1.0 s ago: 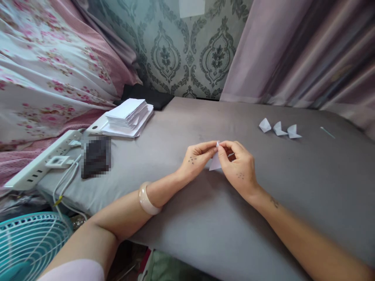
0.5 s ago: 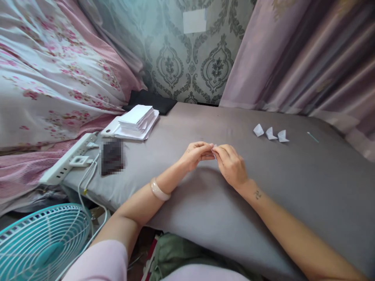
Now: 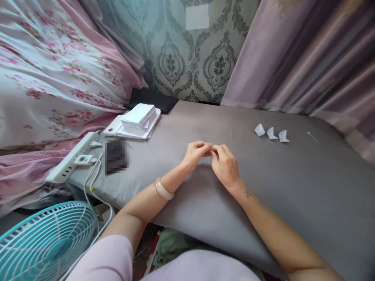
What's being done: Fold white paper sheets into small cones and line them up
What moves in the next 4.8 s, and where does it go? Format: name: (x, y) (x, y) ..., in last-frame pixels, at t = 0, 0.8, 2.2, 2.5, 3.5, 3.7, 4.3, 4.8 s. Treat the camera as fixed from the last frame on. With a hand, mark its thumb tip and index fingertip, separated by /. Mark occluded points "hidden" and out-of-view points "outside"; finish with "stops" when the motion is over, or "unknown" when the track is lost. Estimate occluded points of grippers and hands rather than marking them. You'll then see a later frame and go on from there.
right hand: (213, 151)/(210, 151) (218, 147)/(216, 147) (218, 144)/(215, 150) (216, 144)/(212, 145) (214, 147)/(213, 143) (214, 147)/(212, 143) (216, 151)/(210, 141) (221, 146)/(213, 142)

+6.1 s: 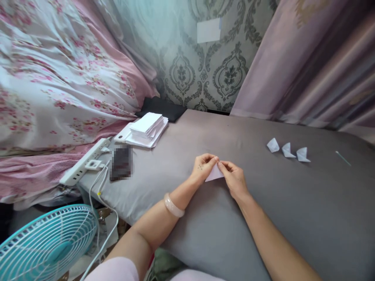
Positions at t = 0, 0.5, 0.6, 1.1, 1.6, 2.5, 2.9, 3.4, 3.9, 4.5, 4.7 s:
white folded paper: (215, 173) (217, 175) (215, 174) (225, 169) (227, 170) (219, 164) (221, 159) (221, 163) stops
left hand: (220, 158)/(218, 161) (223, 159)/(219, 163) (222, 158)/(218, 162) (222, 159)/(223, 163) (226, 167)/(225, 167) (222, 166)/(220, 164) (217, 165)/(221, 162) (217, 167)/(221, 160) (216, 166)/(219, 162) (223, 164)/(219, 158) (223, 164)/(219, 158)
right hand: (217, 162)/(216, 163) (218, 163)/(218, 165) (217, 163)/(217, 164) (226, 160)/(226, 160) (231, 160)/(230, 161) (223, 160)/(222, 154) (217, 162)/(220, 154) (221, 166)/(221, 155) (223, 167)/(219, 159) (224, 159)/(223, 156) (222, 160)/(221, 159)

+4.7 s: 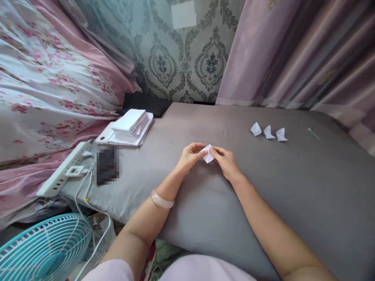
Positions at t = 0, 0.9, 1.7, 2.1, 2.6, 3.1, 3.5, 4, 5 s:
left hand: (210, 152)/(206, 147) (205, 151)/(203, 154) (204, 153)/(204, 156) (202, 153)/(203, 156) (204, 154)/(204, 156) (202, 156)/(204, 152) (197, 162)/(206, 156) (204, 161)/(203, 162) (200, 156)/(200, 158)
right hand: (209, 148)/(208, 148) (204, 154)/(205, 156) (204, 158)/(206, 157) (203, 161)/(205, 156) (205, 159)/(207, 158) (210, 158)/(209, 154) (213, 163)/(205, 157) (207, 163)/(204, 161) (212, 158)/(211, 161)

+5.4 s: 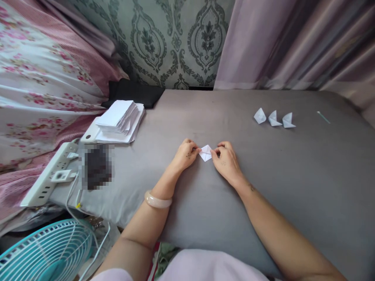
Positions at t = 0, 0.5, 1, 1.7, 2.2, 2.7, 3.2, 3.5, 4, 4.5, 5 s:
white folded paper: (206, 153) (206, 153) (206, 153) (207, 153) (205, 152) (204, 151) (203, 153) (206, 152) (210, 150) (209, 151) (212, 141)
left hand: (199, 150)/(200, 152) (200, 149)/(199, 151) (199, 150)/(199, 150) (200, 149)/(197, 150) (200, 149)/(197, 150) (196, 150)/(194, 151) (200, 152)/(197, 150) (204, 150)/(201, 152) (208, 147)/(206, 146) (208, 145)/(206, 148) (214, 149)/(209, 146)
right hand: (212, 151)/(212, 155) (213, 150)/(212, 154) (212, 149)/(212, 153) (215, 152)/(219, 153) (204, 160)/(201, 152) (205, 158)/(203, 152) (208, 154)/(203, 151) (208, 149)/(209, 142) (209, 147)/(210, 142) (208, 147)/(207, 149) (214, 142)/(212, 141)

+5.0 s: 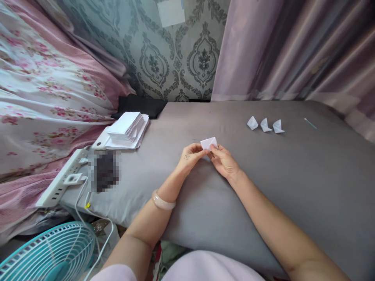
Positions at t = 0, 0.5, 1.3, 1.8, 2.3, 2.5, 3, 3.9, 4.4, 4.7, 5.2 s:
white folded paper: (209, 144) (206, 149) (205, 153) (206, 153) (205, 153) (205, 153) (205, 153) (205, 153) (207, 153) (204, 152) (204, 153)
left hand: (210, 151)/(206, 149) (201, 150)/(202, 152) (201, 156)/(200, 158) (200, 153)/(200, 156) (200, 154)/(198, 157) stops
right hand: (210, 144)/(209, 144) (213, 149)/(209, 149) (210, 155)/(209, 155) (211, 152)/(212, 156) (210, 152)/(212, 156) (210, 152)/(212, 156) (210, 152)/(212, 155) (210, 151)/(215, 155) (223, 147)/(220, 145) (208, 159)/(202, 156) (208, 159)/(203, 156)

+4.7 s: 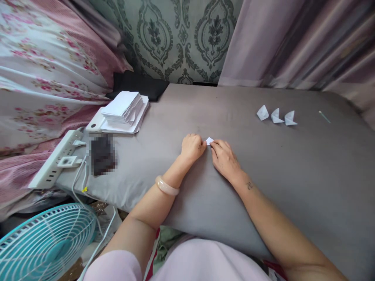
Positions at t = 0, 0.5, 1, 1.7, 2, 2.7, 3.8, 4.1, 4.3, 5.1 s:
white folded paper: (209, 141) (209, 142) (209, 141) (209, 141) (211, 142) (219, 139) (219, 146) (216, 141) (213, 135) (213, 137)
left hand: (205, 142)/(201, 145) (204, 143)/(201, 148) (202, 143)/(199, 147) (206, 144)/(202, 144) (207, 146)/(204, 146) (222, 146)/(216, 144) (220, 145)/(214, 150) (216, 142)/(213, 144) (213, 139)/(212, 139) (213, 140)/(213, 140)
right hand: (213, 148)/(206, 145) (213, 149)/(208, 145) (214, 150)/(208, 145) (212, 146)/(208, 145) (213, 143)/(212, 138) (217, 138)/(216, 137) (221, 136)/(219, 138) (225, 133)/(219, 133) (220, 137)/(217, 137) (214, 140)/(217, 140)

